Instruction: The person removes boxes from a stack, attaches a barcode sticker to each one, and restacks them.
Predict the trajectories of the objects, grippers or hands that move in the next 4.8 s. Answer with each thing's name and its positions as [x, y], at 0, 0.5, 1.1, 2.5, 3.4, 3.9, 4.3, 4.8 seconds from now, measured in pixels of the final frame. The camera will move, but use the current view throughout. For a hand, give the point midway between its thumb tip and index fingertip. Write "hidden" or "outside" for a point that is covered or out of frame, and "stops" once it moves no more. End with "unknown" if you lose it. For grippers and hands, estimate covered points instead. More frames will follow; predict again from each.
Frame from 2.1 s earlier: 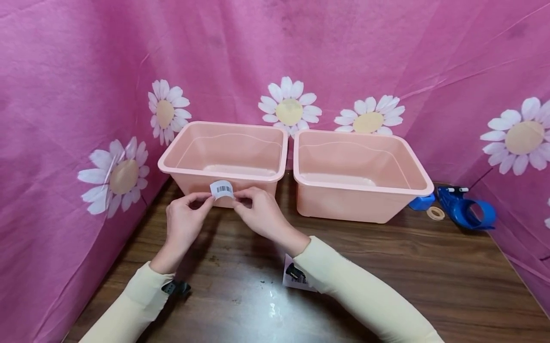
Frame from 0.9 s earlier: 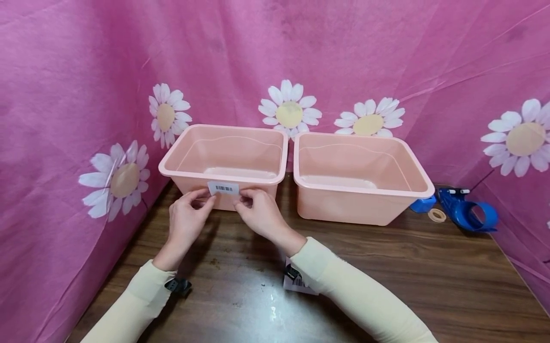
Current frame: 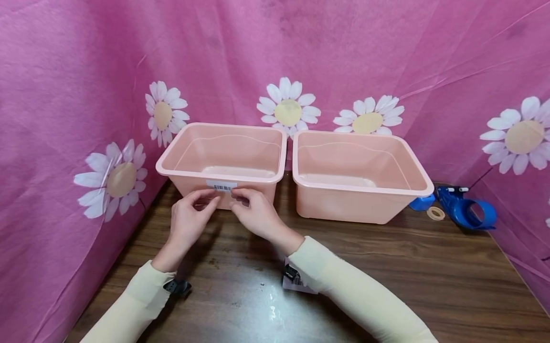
white barcode sticker: [299, 282] [299, 282] [299, 282] [299, 282] [302, 282] [302, 282] [301, 283] [307, 260]
curled white sticker backing sheet: [292, 280] [292, 280] [292, 280] [292, 280] [304, 275] [304, 275] [304, 276] [309, 253]
left hand: [220, 195] [219, 195] [222, 197] [279, 264] [290, 280] [291, 279] [292, 280] [295, 257]
right hand: [234, 197] [235, 195] [241, 201] [312, 247] [328, 290] [326, 289] [324, 291] [328, 265]

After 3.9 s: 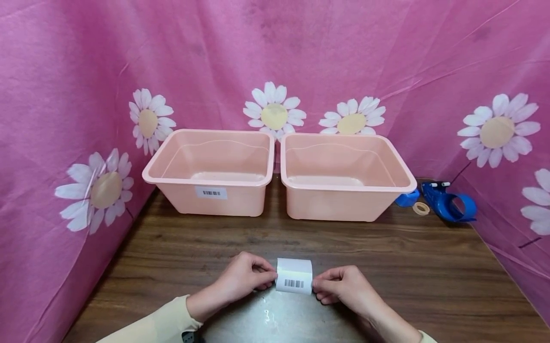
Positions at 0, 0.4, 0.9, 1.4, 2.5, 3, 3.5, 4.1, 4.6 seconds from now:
white barcode sticker: [294, 283] [293, 284] [297, 260] [295, 224] [295, 201] [288, 211] [287, 207] hidden hidden
curled white sticker backing sheet: [294, 275] [293, 275] [297, 252] [298, 215] [296, 192] [289, 200] [286, 195] [286, 189] [278, 196]
left hand: [283, 280] [284, 282] [286, 258] [284, 218] [275, 202] [270, 197] [267, 195] [281, 211] [288, 222]
right hand: [318, 289] [316, 290] [319, 264] [322, 227] [323, 201] [317, 212] [319, 210] [296, 219] [294, 222]

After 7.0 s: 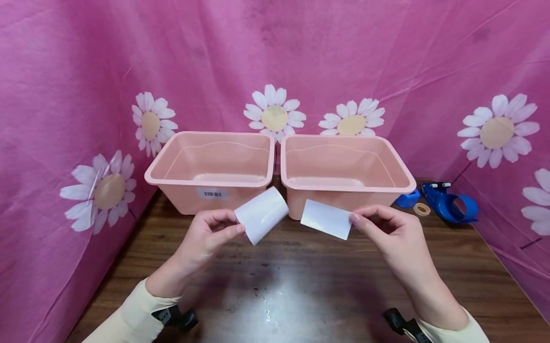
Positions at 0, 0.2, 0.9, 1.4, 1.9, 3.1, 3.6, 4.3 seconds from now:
white barcode sticker: [326, 219] [336, 223] [345, 233] [343, 236] [323, 224] [321, 206] stops
curled white sticker backing sheet: [261, 214] [270, 227] [305, 288] [305, 283] stops
left hand: [250, 231] [259, 241] [295, 294] [290, 272] [323, 237] [327, 220] [323, 218] [313, 210]
right hand: [358, 216] [368, 220] [377, 229] [373, 232] [351, 221] [327, 215] [327, 215] [342, 202]

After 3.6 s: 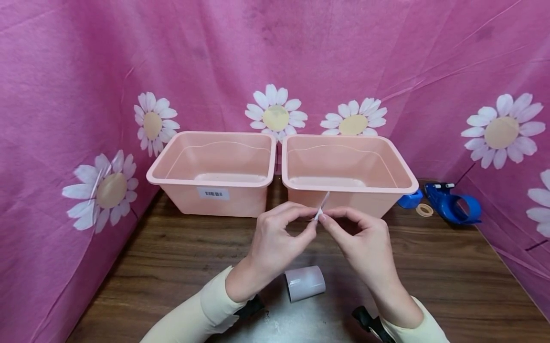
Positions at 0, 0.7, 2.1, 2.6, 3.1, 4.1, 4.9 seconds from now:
white barcode sticker: [321, 207] [319, 207] [340, 211] [347, 205] [347, 201] stops
left hand: [323, 218] [313, 211] [330, 216] [339, 207] [341, 207] [339, 210] [355, 206]
right hand: [327, 215] [342, 202] [361, 212] [368, 207] [368, 203] [369, 200] [357, 200]

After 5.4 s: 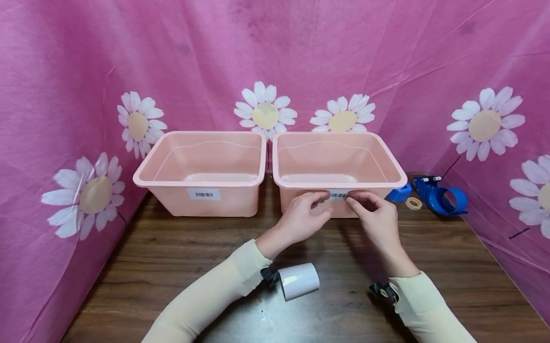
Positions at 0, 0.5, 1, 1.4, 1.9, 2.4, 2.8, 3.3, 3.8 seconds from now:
left hand: [338, 202] [336, 204] [314, 214] [282, 220] [245, 197] [156, 172] [135, 175] [139, 180] [141, 179]
right hand: [356, 196] [360, 197] [362, 200] [354, 204] [355, 193] [400, 171] [411, 169] [408, 174] [402, 175]

